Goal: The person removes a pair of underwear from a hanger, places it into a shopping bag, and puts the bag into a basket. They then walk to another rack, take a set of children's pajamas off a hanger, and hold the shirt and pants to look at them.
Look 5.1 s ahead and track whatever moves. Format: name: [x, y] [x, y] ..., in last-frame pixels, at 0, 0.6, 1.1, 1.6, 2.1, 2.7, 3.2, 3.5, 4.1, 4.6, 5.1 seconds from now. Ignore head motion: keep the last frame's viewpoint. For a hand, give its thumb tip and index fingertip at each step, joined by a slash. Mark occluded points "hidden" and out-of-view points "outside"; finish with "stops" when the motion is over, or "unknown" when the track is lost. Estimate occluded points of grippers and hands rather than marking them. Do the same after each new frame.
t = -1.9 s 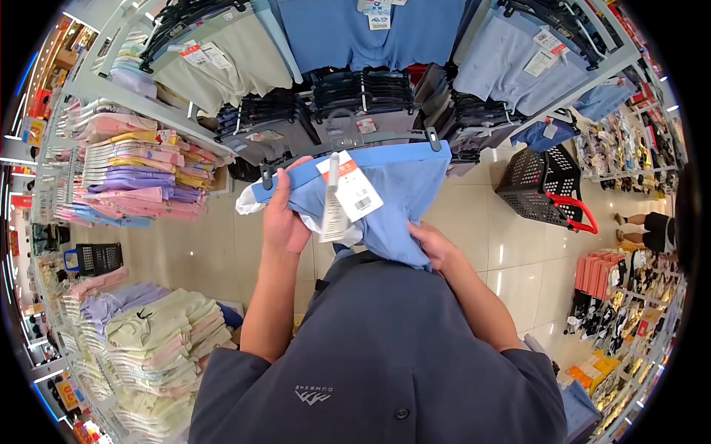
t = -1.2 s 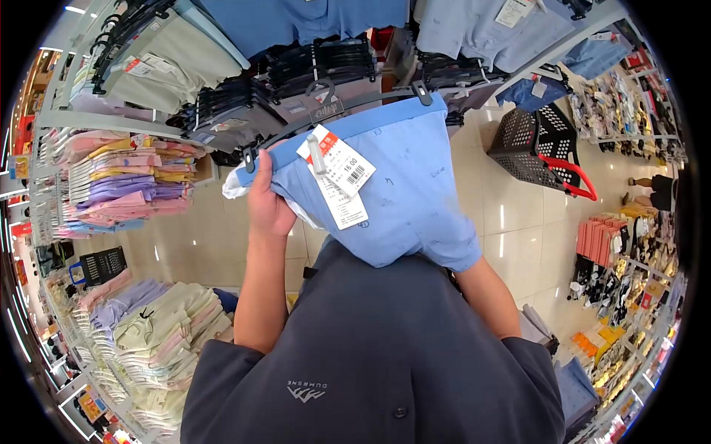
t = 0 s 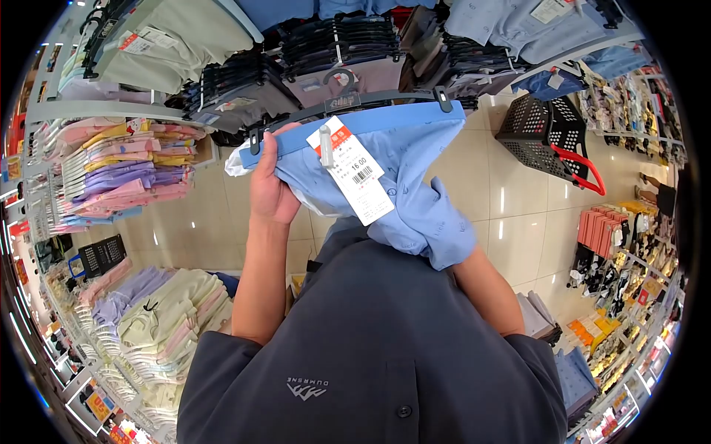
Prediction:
light blue patterned boxer briefs: [394, 175] [390, 178] [398, 176] [395, 168] [403, 162] [391, 159] [399, 161] [406, 154] [435, 173] [433, 204] [451, 167]
black plastic clip hanger: [343, 102] [341, 108] [346, 108] [343, 104] [334, 98] [334, 97] [340, 94] [336, 91] [405, 119] [454, 173] [539, 103]
white shopping bag with red logo: [278, 183] [275, 191] [281, 192] [288, 192] [291, 194] [290, 191] [297, 187] [298, 185] [299, 156] [363, 153] [321, 189]
left hand: [262, 136]/[296, 127] [260, 141]/[294, 132] [264, 141]/[299, 132] [256, 141]/[292, 130] [251, 138]/[286, 126] [254, 135]/[288, 124] [259, 133]/[291, 118] [257, 129]/[291, 117] [319, 137]/[342, 135] [421, 185]/[416, 166] [380, 217]/[379, 198]
right hand: [398, 206]/[395, 171] [415, 218]/[409, 195] [406, 209]/[405, 181] [420, 182]/[424, 158] [513, 183]/[472, 159] [438, 182]/[417, 173] [457, 183]/[431, 179] [468, 195]/[444, 178] [498, 190]/[499, 177] [443, 180]/[440, 165] [518, 94]/[519, 92]

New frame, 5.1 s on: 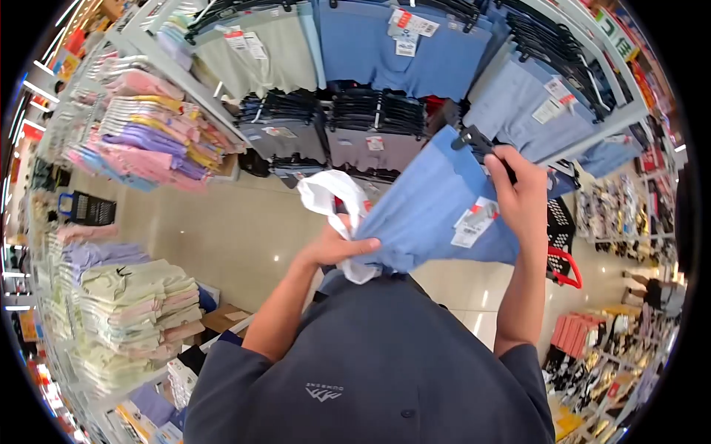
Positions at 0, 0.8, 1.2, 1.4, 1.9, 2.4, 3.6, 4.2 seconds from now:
light blue patterned boxer briefs: [439, 209] [273, 215] [232, 233] [230, 237] [272, 248] [267, 262] [205, 169] [216, 139]
black plastic clip hanger: [505, 166] [277, 203] [263, 227] [255, 228] [222, 257] [197, 247] [219, 23] [220, 23]
white shopping bag with red logo: [339, 209] [206, 228] [203, 225] [203, 227] [236, 212] [240, 216] [170, 177] [177, 137]
left hand: [377, 242]/[380, 231] [246, 234]/[248, 194] [235, 229]/[243, 227] [238, 234]/[242, 230] [277, 254]/[282, 232] [270, 255]/[276, 250] [193, 161]/[200, 169] [193, 126]/[207, 133]
right hand: [491, 159]/[494, 159] [279, 203]/[289, 200] [226, 227]/[235, 221] [215, 227]/[224, 223] [164, 298]/[172, 287] [255, 242]/[256, 233] [278, 18]/[287, 13] [229, 131]/[229, 132]

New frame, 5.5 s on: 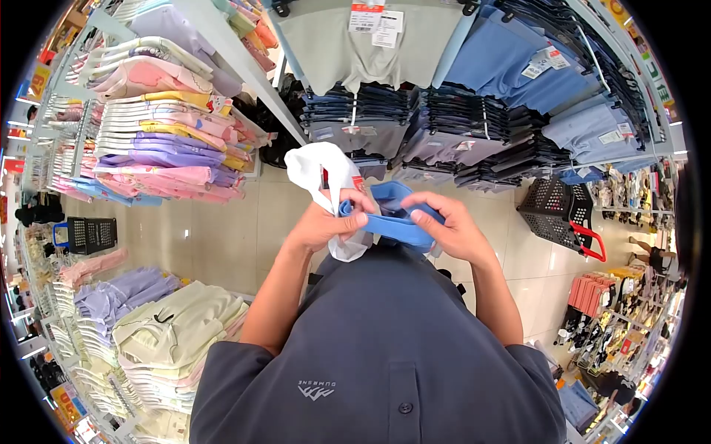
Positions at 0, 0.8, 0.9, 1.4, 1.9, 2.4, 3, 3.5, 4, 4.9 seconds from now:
light blue patterned boxer briefs: [394, 216] [423, 222] [424, 225] [428, 220] [428, 227] [424, 230] [419, 222] [460, 203] [435, 222] [422, 201]
white shopping bag with red logo: [328, 180] [360, 190] [362, 189] [356, 174] [343, 166] [356, 172] [362, 181] [369, 186] [385, 172] [369, 171]
left hand: [367, 216]/[369, 211] [410, 222]/[408, 218] [414, 224]/[410, 221] [401, 214]/[392, 211] [393, 211]/[379, 206] [397, 211]/[388, 208] [387, 169]/[386, 176] [418, 200]/[417, 165] [427, 202]/[427, 187] [413, 198]/[416, 185]
right hand: [412, 221]/[406, 206] [441, 260]/[445, 254] [441, 265]/[446, 258] [459, 244]/[469, 240] [470, 250]/[484, 249] [464, 246]/[478, 244] [460, 244]/[436, 213] [488, 186]/[461, 174] [463, 204]/[453, 199] [429, 221]/[421, 191]

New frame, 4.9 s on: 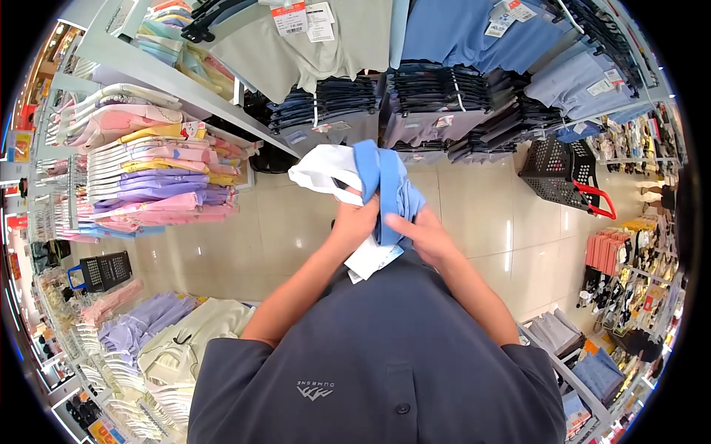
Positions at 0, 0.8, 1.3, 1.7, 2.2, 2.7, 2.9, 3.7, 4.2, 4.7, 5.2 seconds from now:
light blue patterned boxer briefs: [391, 194] [397, 219] [397, 198] [433, 212] [378, 247] [380, 217] [363, 208] hidden hidden hidden hidden
white shopping bag with red logo: [331, 173] [332, 173] [349, 172] [376, 211] [377, 210] [364, 203] [361, 202] [402, 186] [424, 192] [429, 182] [473, 153]
left hand: [381, 192]/[384, 177] [363, 173]/[378, 173] [376, 187]/[390, 188] [363, 190]/[375, 186] [373, 194]/[380, 173] [364, 191]/[374, 177] [348, 179]/[361, 168] [411, 193]/[428, 197] [405, 175]/[417, 190] [415, 170]/[422, 199] [476, 154]/[486, 167]
right hand: [397, 216]/[392, 183] [402, 242]/[388, 221] [395, 220]/[389, 199] [425, 219]/[421, 209] [394, 259]/[387, 252] [402, 182]/[390, 191] [410, 189]/[397, 188] [419, 235]/[418, 196] [458, 241]/[460, 230] [470, 235]/[470, 223] [571, 147]/[572, 137]

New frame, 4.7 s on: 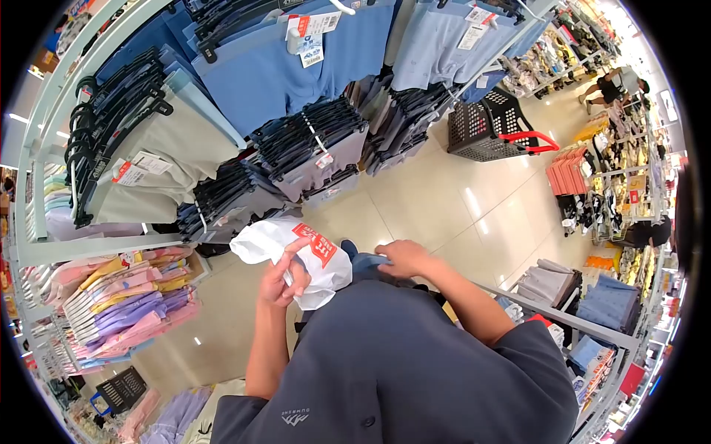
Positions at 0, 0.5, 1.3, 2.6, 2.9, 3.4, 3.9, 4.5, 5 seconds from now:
white shopping bag with red logo: [298, 255] [329, 207] [429, 197] [457, 222] [479, 170] [473, 159] [461, 172] [466, 166] [470, 161]
gray boxer briefs with blue waistband: hidden [446, 114] [470, 133] [505, 200] [511, 170] [509, 152] [508, 194] [499, 168] [487, 199]
black plastic clip hanger: hidden hidden [476, 118] [493, 175] [504, 144] [508, 124] [517, 162] [489, 189] [479, 201]
left hand: [281, 250]/[295, 275] [331, 207]/[352, 210] [426, 186]/[413, 177] [475, 212]/[461, 208] [491, 178]/[478, 174] [487, 153]/[480, 147] [489, 184]/[482, 183] [511, 182]/[485, 164] [494, 188]/[482, 188]
right hand: [382, 266]/[380, 252] [467, 116]/[466, 104] [492, 119]/[492, 119] [537, 174]/[531, 166] [537, 145]/[532, 138] [532, 130]/[528, 122] [498, 169]/[491, 160] [491, 249]/[490, 239] [488, 256]/[483, 246]

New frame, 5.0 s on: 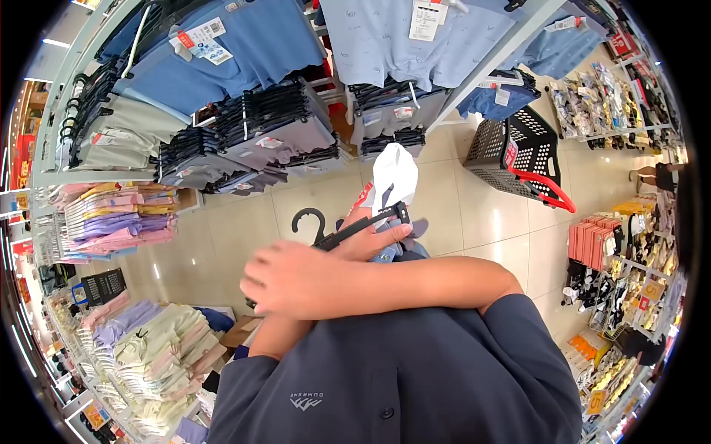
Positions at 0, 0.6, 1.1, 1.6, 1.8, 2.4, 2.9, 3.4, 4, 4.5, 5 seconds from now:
white shopping bag with red logo: [387, 186] [386, 175] [352, 182] [303, 213] [313, 211] [320, 214] [266, 266] [233, 280] [205, 315] [169, 283] [136, 249]
gray boxer briefs with blue waistband: [398, 239] [398, 218] [386, 219] [357, 220] [369, 226] [379, 226] [318, 243] [273, 296] [226, 307] [188, 262] [157, 239]
black plastic clip hanger: [331, 241] [326, 200] [427, 130] [413, 108] [409, 104] hidden hidden hidden hidden hidden hidden
left hand: [401, 232]/[395, 223] [413, 229]/[407, 220] [371, 212]/[363, 216] [315, 219]/[314, 225] [329, 221]/[328, 224] [331, 223]/[342, 208] [309, 284]/[313, 257] [266, 303]/[270, 278] [227, 305]/[226, 301] [184, 276]/[188, 275] [147, 247]/[151, 247]
right hand: [269, 304]/[273, 291] [413, 204]/[414, 198] [474, 152]/[478, 148] [457, 124]/[460, 120] [447, 134]/[450, 118] [379, 191]/[368, 182] [316, 213]/[319, 192] [274, 295]/[266, 277] [229, 319]/[219, 310] [192, 244]/[189, 231] [164, 232]/[166, 224]

